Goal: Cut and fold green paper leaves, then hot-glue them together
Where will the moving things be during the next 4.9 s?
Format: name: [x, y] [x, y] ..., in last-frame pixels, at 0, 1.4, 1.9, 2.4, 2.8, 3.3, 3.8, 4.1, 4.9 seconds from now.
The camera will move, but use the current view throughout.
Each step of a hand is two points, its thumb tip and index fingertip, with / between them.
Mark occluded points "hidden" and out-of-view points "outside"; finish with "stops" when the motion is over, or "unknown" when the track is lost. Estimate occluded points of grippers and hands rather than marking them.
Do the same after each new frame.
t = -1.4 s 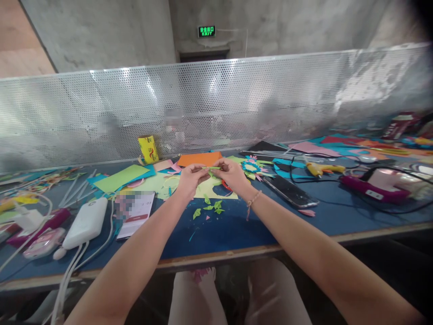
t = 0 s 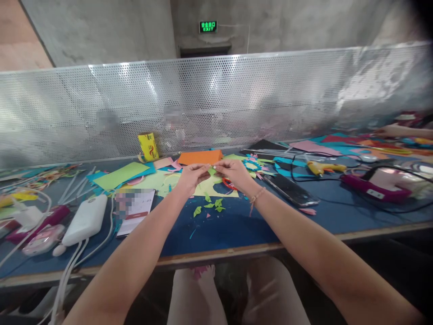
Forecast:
small green paper square: [212, 171] [209, 171] [209, 171] [210, 170] [210, 168] [212, 168] [214, 168] [213, 169] [196, 162]
left hand: [211, 167]/[209, 167] [206, 162]/[205, 168] [212, 166]/[210, 169] [207, 163]/[205, 170] [214, 165]/[211, 169] [214, 168]/[211, 167] [215, 174]/[211, 170] [210, 171]/[206, 170] [200, 162]/[196, 165]
right hand: [213, 168]/[213, 168] [213, 168]/[213, 166] [209, 171]/[214, 172] [208, 175]/[208, 171] [211, 170]/[212, 169] [214, 166]/[212, 167] [215, 164]/[216, 164] [220, 166]/[219, 168] [235, 181]/[237, 180]

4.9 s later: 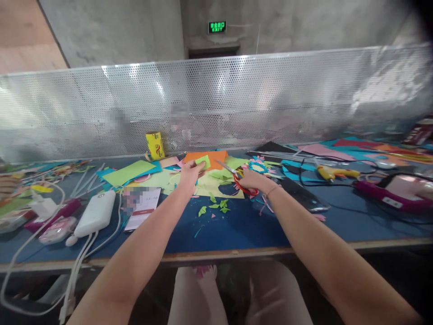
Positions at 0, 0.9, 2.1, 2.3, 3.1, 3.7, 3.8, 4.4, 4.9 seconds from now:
red-handled scissors: [237, 178] [227, 176] [226, 176] [226, 175] [225, 177] [222, 177] [223, 176] [223, 175] [234, 177]
right hand: [241, 183]/[243, 181] [216, 176]/[220, 181] [213, 173]/[224, 183] [214, 171]/[221, 182] [212, 172]/[219, 183] [211, 174]/[218, 185] [212, 171]/[218, 184] [213, 170]/[219, 184] [229, 179]/[238, 181]

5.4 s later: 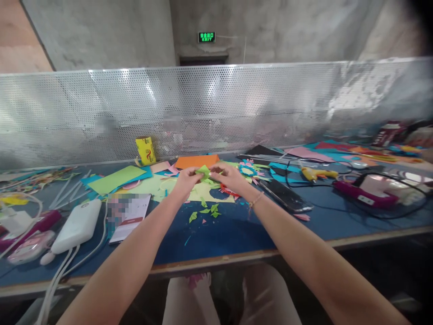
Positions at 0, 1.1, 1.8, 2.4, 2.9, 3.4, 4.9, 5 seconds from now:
small green paper square: [204, 172] [207, 177] [207, 176] [207, 175] [209, 173] [211, 175] stops

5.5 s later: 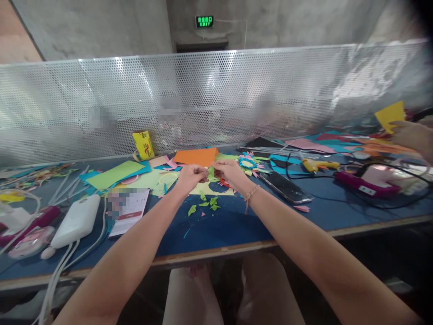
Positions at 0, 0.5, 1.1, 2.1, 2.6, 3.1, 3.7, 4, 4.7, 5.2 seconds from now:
small green paper square: [210, 172] [208, 169] [207, 166] [208, 165] [205, 165] [206, 166] [204, 165] [205, 165] [206, 167] [210, 166]
left hand: [209, 172]/[208, 173] [209, 170]/[207, 171] [208, 170]/[204, 171] [209, 167]/[209, 169] [206, 169]/[203, 170] [204, 169]/[203, 168] [202, 166]/[201, 166] [203, 168]/[202, 165] [200, 168]/[205, 165] [205, 166]/[205, 163]
right hand: [213, 161]/[215, 166] [205, 167]/[208, 172] [205, 168]/[207, 172] [208, 165]/[215, 171] [210, 168]/[209, 167] [212, 169]/[209, 167] [207, 170]/[206, 164] [210, 168]/[207, 163] [209, 165]/[206, 165] [213, 165]/[210, 158]

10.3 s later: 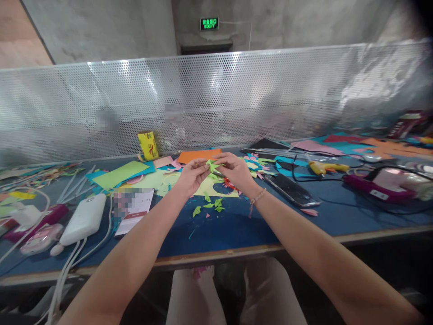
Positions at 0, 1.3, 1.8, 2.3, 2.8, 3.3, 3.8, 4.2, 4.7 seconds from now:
left hand: [209, 166]/[204, 161] [218, 169]/[214, 165] [215, 165]/[213, 166] [211, 165]/[212, 166] [212, 165]/[213, 165] [216, 167]/[219, 161] [215, 165]/[218, 160] [214, 166]/[218, 161] [214, 165]/[212, 163]
right hand: [216, 167]/[214, 165] [219, 168]/[219, 165] [218, 167]/[219, 165] [221, 160]/[219, 157] [219, 161]/[221, 163] [219, 163]/[221, 164] [218, 161]/[220, 163] [219, 161]/[220, 162] [219, 161]/[223, 155]

